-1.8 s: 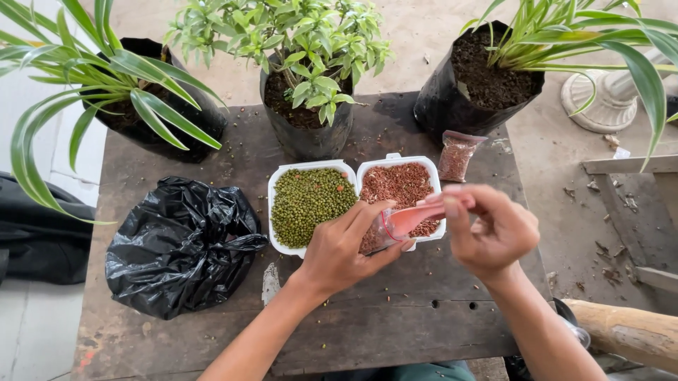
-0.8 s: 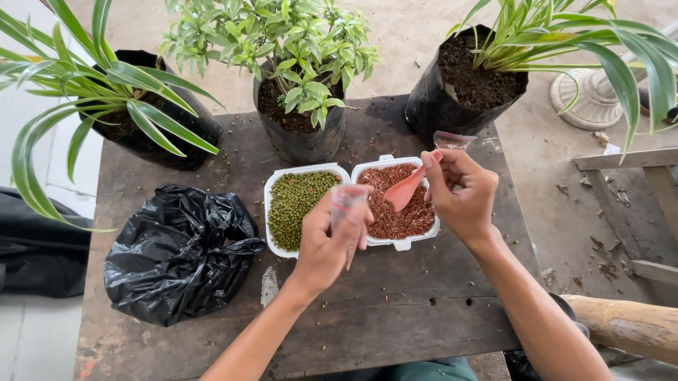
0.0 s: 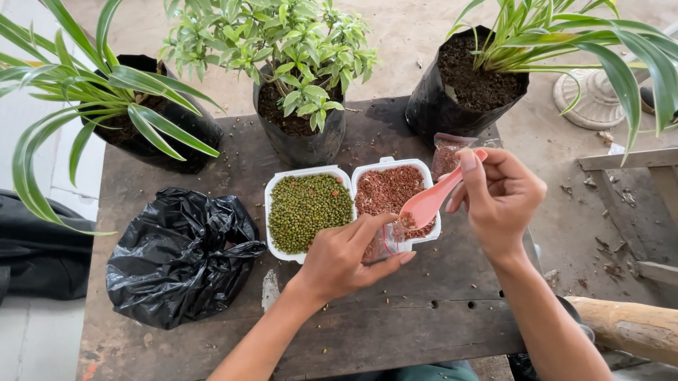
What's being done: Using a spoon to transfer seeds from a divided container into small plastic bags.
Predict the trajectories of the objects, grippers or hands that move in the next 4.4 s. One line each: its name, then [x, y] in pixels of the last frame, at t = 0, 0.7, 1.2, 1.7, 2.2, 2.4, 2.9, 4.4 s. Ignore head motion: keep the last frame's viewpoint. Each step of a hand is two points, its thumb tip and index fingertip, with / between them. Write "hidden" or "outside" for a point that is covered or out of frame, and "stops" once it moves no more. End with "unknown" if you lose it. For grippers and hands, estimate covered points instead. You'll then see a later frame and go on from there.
pink plastic spoon: [434, 196] [409, 234] [457, 184] [448, 208] [432, 194] [440, 193] [422, 215] [432, 184]
small clear zip bag of red seeds: [383, 242] [370, 238] [366, 226] [370, 230] [373, 234] [381, 241] [376, 242] [374, 238]
left hand: [405, 256]/[394, 220] [402, 251]/[391, 212] [396, 234]/[386, 206] [398, 236]/[388, 207] [402, 244]/[388, 209] [407, 250]/[391, 217] [402, 252]/[391, 215] [406, 244]/[387, 212]
right hand: [467, 153]/[462, 157] [438, 236]/[444, 232] [481, 148]/[479, 147] [455, 152]/[451, 155] [447, 150]/[441, 150] [462, 146]/[451, 147] [449, 177]/[443, 172] [456, 146]/[451, 154]

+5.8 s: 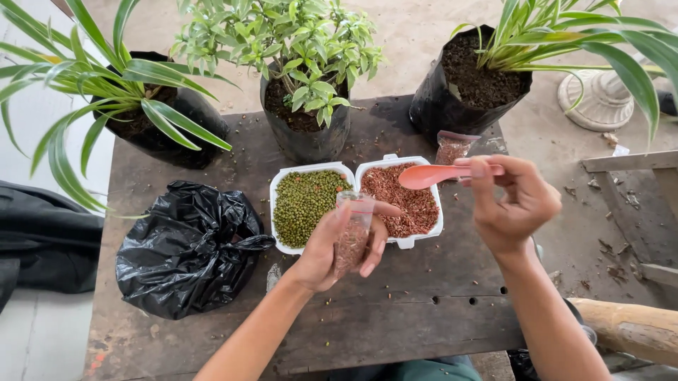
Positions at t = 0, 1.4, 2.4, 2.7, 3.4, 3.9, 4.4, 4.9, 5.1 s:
pink plastic spoon: [440, 174] [434, 177] [418, 218] [450, 174] [433, 171] [436, 169] [444, 167] [440, 179] [446, 187]
small clear zip bag of red seeds: [352, 233] [377, 224] [382, 234] [385, 218] [377, 218] [363, 211] [361, 218] [380, 230] [383, 233]
left hand: [350, 204]/[401, 213] [399, 234]/[402, 207] [409, 252]/[401, 212] [407, 244]/[392, 180] [384, 202]/[397, 198] [398, 226]/[382, 204] [392, 224]/[386, 204] [415, 242]/[397, 201] [412, 244]/[399, 205]
right hand: [480, 160]/[480, 164] [467, 142]/[464, 147] [448, 221]/[453, 221] [502, 162]/[494, 165] [456, 149]/[461, 155] [465, 144]/[467, 152] [465, 142]/[465, 153] [472, 140]/[468, 151] [483, 139]/[475, 151]

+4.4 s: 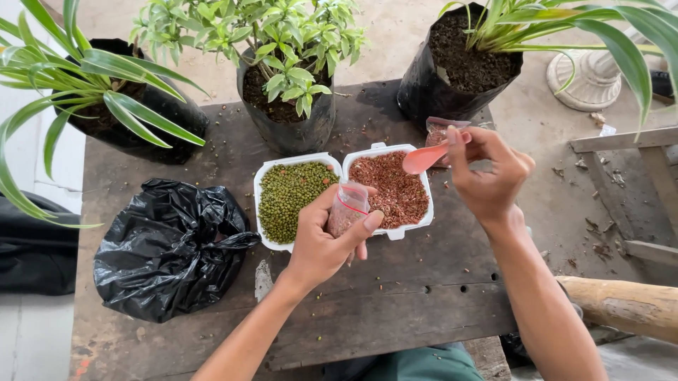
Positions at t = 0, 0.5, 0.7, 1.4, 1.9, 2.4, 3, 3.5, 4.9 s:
pink plastic spoon: [432, 155] [428, 167] [434, 175] [416, 207] [429, 156] [416, 166] [428, 181] [414, 205] [414, 178]
small clear zip bag of red seeds: [347, 212] [367, 223] [371, 226] [371, 228] [339, 203] [340, 203] [373, 225] [369, 226] [326, 212]
left hand: [379, 217]/[373, 195] [403, 234]/[384, 193] [400, 236]/[386, 196] [402, 243]/[380, 192] [361, 203]/[362, 182] [365, 205]/[362, 183] [403, 234]/[384, 197] [402, 234]/[385, 200] [316, 177]/[365, 176]
right hand: [454, 127]/[454, 139] [461, 125]/[456, 137] [472, 125]/[464, 137] [456, 216]/[452, 203] [438, 134]/[443, 134] [427, 142]/[430, 140] [465, 134]/[457, 142] [451, 183]/[448, 182] [432, 138]/[428, 151]

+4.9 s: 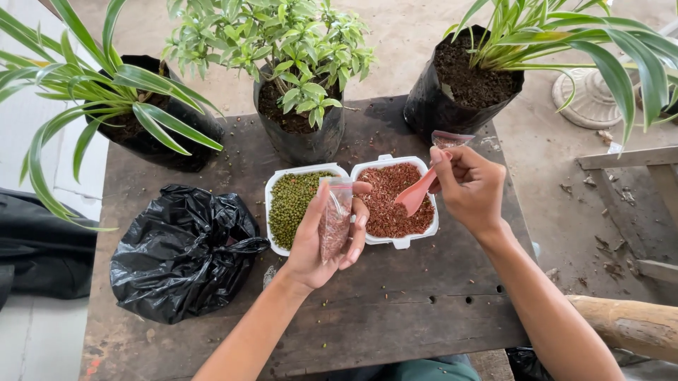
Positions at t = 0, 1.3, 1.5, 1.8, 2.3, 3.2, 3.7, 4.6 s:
pink plastic spoon: [420, 188] [423, 214] [410, 232] [417, 216] [418, 161] [433, 183] [441, 198] [392, 210]
small clear zip bag of red seeds: [335, 219] [384, 237] [380, 241] [376, 238] [338, 219] [376, 235] [383, 237] [366, 231]
left hand: [326, 185]/[372, 185] [409, 249]/[397, 213] [406, 251]/[396, 214] [403, 257]/[391, 214] [344, 196]/[362, 178] [407, 242]/[389, 208] [406, 246]/[393, 213] [401, 235]/[383, 204]
right hand: [437, 150]/[434, 163] [452, 179]/[445, 192] [447, 230]/[440, 227] [467, 235]/[456, 220] [443, 151]/[445, 153] [467, 143]/[461, 154] [488, 152]/[477, 163] [406, 185]/[409, 181]

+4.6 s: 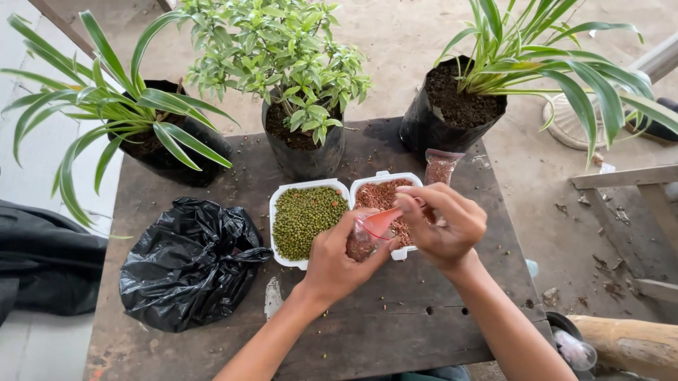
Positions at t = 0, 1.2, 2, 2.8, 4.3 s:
pink plastic spoon: [387, 217] [416, 202] [431, 183] [390, 215] [423, 185]
right hand: [399, 195]/[402, 191] [438, 160]/[433, 178] [459, 144]/[452, 167] [422, 225]/[419, 221] [454, 141]/[440, 165]

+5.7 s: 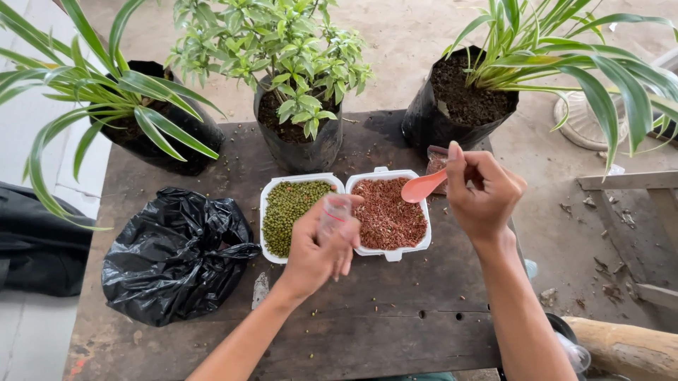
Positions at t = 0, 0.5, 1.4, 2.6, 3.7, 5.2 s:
pink plastic spoon: [429, 183] [407, 193] [413, 213] [436, 181] [422, 196] [406, 205]
small clear zip bag of red seeds: [335, 220] [323, 227] [367, 244] [338, 221] [354, 236] [347, 234]
left hand: [353, 224]/[361, 201] [318, 204]/[357, 199] [391, 254]/[378, 223] [368, 225]/[359, 202] [383, 246]/[370, 216] [382, 252]/[365, 212]
right hand: [458, 145]/[454, 169] [427, 152]/[422, 174] [448, 159]/[436, 186] [466, 150]/[460, 170] [452, 143]/[438, 172] [467, 212]/[439, 211]

